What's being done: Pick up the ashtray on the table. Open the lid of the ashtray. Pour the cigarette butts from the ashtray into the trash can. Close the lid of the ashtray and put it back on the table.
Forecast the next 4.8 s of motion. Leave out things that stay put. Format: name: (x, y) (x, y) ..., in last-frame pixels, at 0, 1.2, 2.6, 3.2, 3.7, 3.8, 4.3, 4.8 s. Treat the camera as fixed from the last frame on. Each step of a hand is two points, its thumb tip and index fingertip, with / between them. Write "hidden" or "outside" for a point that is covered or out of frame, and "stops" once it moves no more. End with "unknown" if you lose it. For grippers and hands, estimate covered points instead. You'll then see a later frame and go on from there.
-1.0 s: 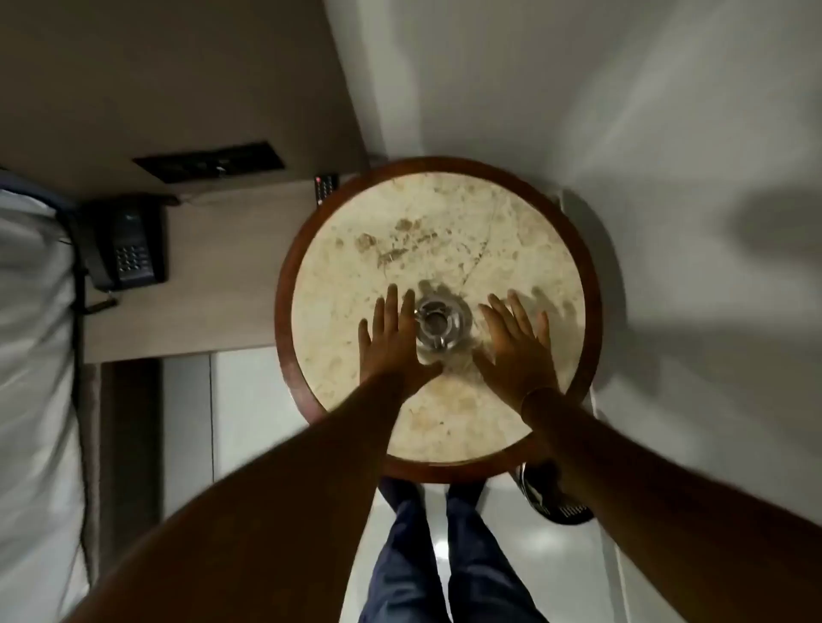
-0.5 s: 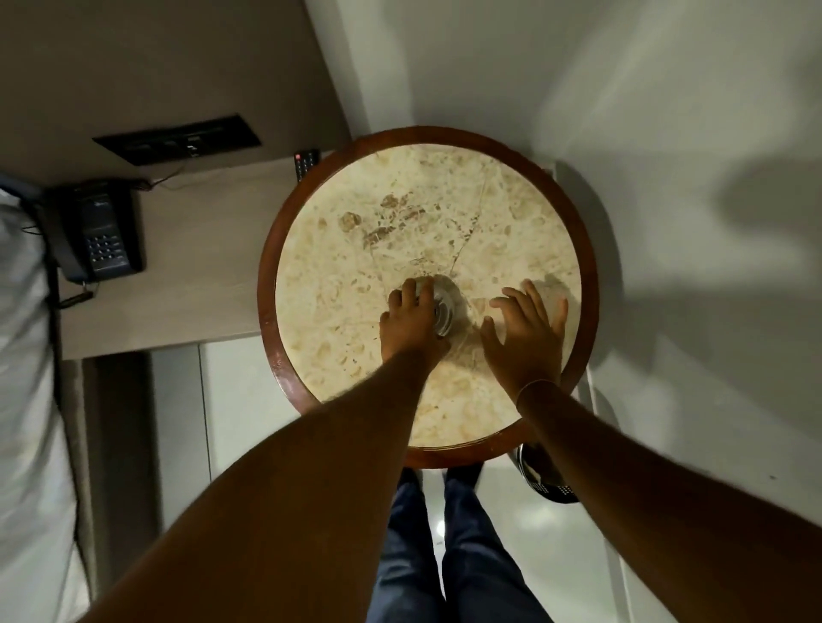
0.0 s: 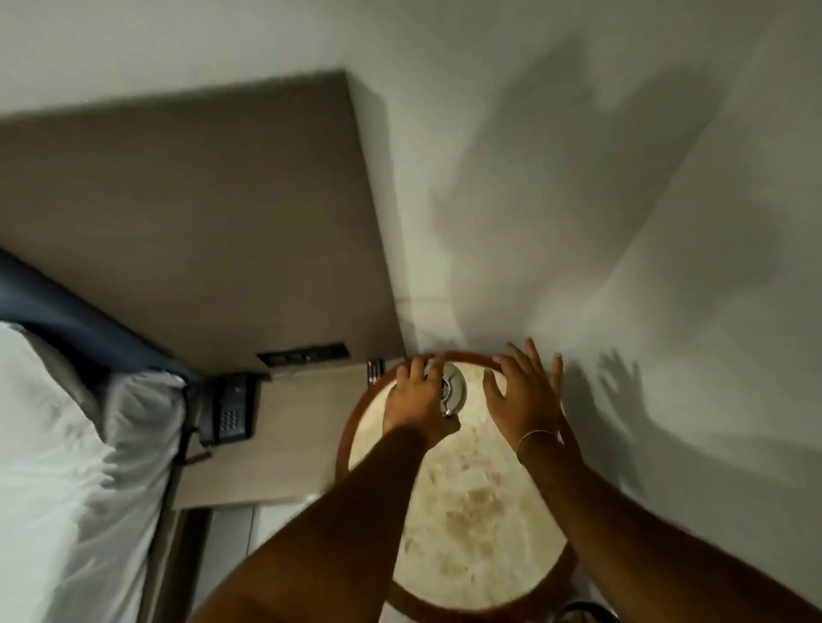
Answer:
steel ashtray lid with center hole: (443, 389) (466, 24) (484, 495) (475, 507) (467, 506) (469, 503) (480, 493) (468, 486)
round steel ashtray bowl: (446, 393) (482, 111) outside outside outside (617, 592) (490, 491) (473, 487)
left hand: (457, 421)/(436, 351) (544, 45)/outside (502, 516)/(475, 463) (493, 525)/(465, 475) (486, 524)/(454, 474) (490, 522)/(458, 471) (494, 521)/(469, 457) (480, 512)/(461, 458)
right hand: (490, 376)/(496, 366) (499, 44)/(429, 69) outside outside outside/(637, 606) (651, 589)/(612, 568) (503, 477)/(478, 473) (492, 475)/(464, 478)

